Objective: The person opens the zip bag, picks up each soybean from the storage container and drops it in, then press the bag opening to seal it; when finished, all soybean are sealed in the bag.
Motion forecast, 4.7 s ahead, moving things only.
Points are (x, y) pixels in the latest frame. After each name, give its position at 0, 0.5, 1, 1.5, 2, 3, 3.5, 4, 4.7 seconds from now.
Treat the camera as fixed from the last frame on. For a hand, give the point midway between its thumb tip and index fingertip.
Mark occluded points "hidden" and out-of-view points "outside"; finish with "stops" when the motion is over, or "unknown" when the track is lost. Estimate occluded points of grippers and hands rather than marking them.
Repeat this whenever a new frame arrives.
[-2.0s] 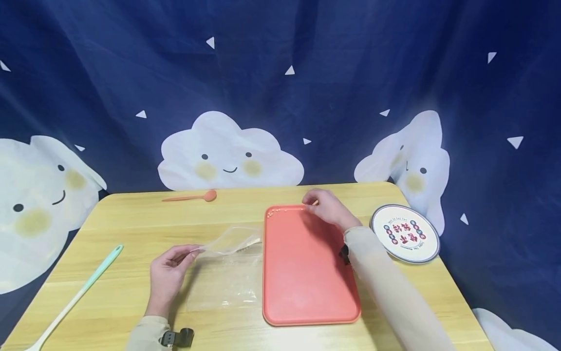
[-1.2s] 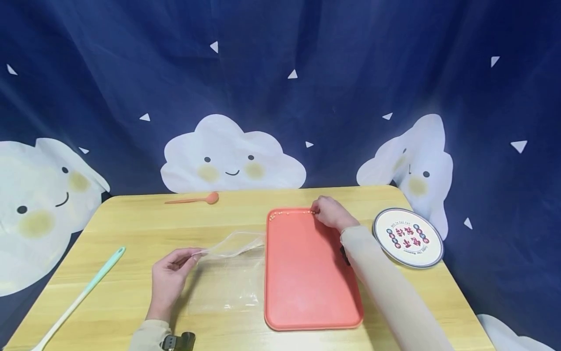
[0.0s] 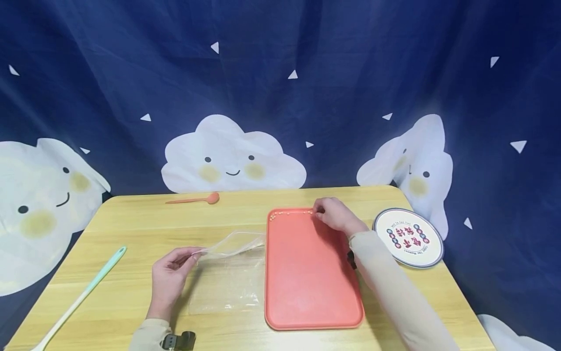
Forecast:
small yellow soybean: (314, 214) (300, 215) (264, 229) (238, 239) hidden hidden hidden hidden hidden
right hand: (314, 215) (299, 216) (263, 229) (237, 241) (237, 240) (309, 212) (309, 213) (311, 213) (308, 217)

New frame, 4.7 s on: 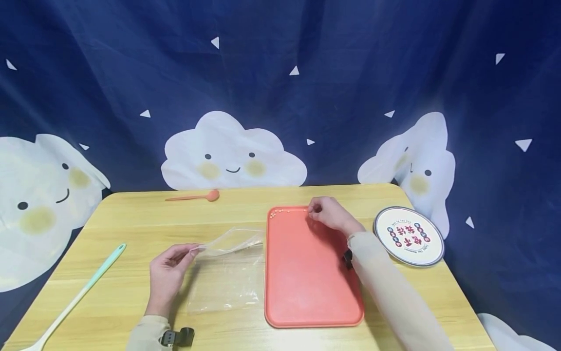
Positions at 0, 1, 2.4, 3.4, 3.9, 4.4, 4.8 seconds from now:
small yellow soybean: (309, 214) (259, 225) hidden hidden hidden hidden hidden
right hand: (309, 215) (257, 228) (283, 214) (309, 213) (312, 213) (316, 215) (310, 215)

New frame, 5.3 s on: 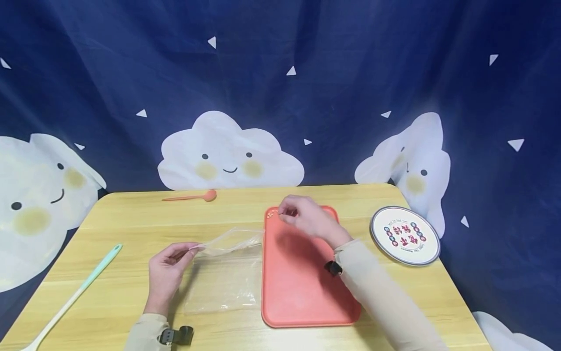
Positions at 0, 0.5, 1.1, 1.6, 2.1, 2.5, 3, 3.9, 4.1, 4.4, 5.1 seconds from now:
small yellow soybean: (280, 215) (245, 227) (231, 239) hidden hidden hidden hidden hidden hidden hidden hidden
small yellow soybean: hidden hidden hidden hidden hidden hidden hidden hidden hidden (306, 215) (278, 217)
right hand: (278, 217) (244, 230) (230, 242) (259, 220) (299, 210) (301, 213) (300, 214) (304, 215) (304, 215) (304, 217) (275, 220)

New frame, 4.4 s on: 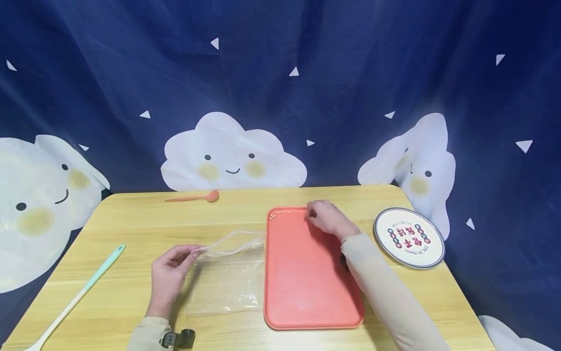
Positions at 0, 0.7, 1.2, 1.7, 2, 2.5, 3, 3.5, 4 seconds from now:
small yellow soybean: (309, 216) (280, 218) (241, 237) hidden hidden hidden hidden hidden hidden
right hand: (307, 218) (278, 222) (242, 239) (233, 247) (251, 224) (287, 213) (286, 215) (287, 216) (291, 217)

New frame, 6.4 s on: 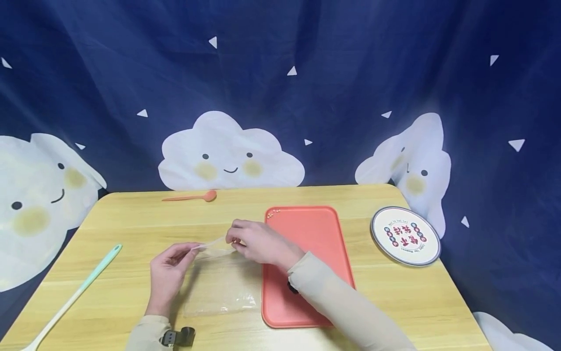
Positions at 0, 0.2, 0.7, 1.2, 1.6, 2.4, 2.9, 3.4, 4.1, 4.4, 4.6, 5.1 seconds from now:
small yellow soybean: hidden hidden hidden hidden hidden hidden hidden (286, 212) (261, 227) (242, 232) (233, 238) hidden
right hand: (229, 246) (230, 244) (261, 214) (270, 216) (273, 214) (281, 214) (283, 216) (285, 215) (260, 228) (241, 236) (232, 240) (232, 237)

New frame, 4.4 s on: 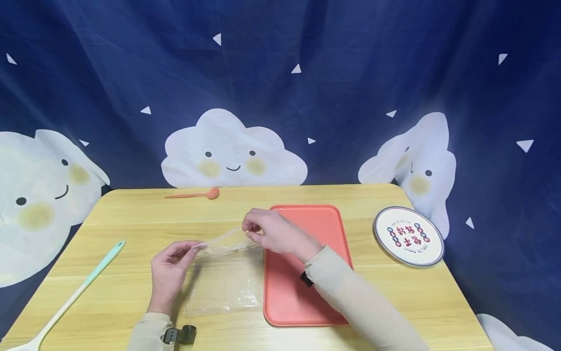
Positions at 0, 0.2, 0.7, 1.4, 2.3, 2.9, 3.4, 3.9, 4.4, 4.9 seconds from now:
small yellow soybean: hidden hidden hidden hidden hidden (283, 209) (263, 218) (236, 235) hidden hidden
right hand: (244, 235) (235, 239) (235, 235) (278, 211) (285, 214) (282, 212) (261, 220) (235, 238) (231, 238) (272, 210)

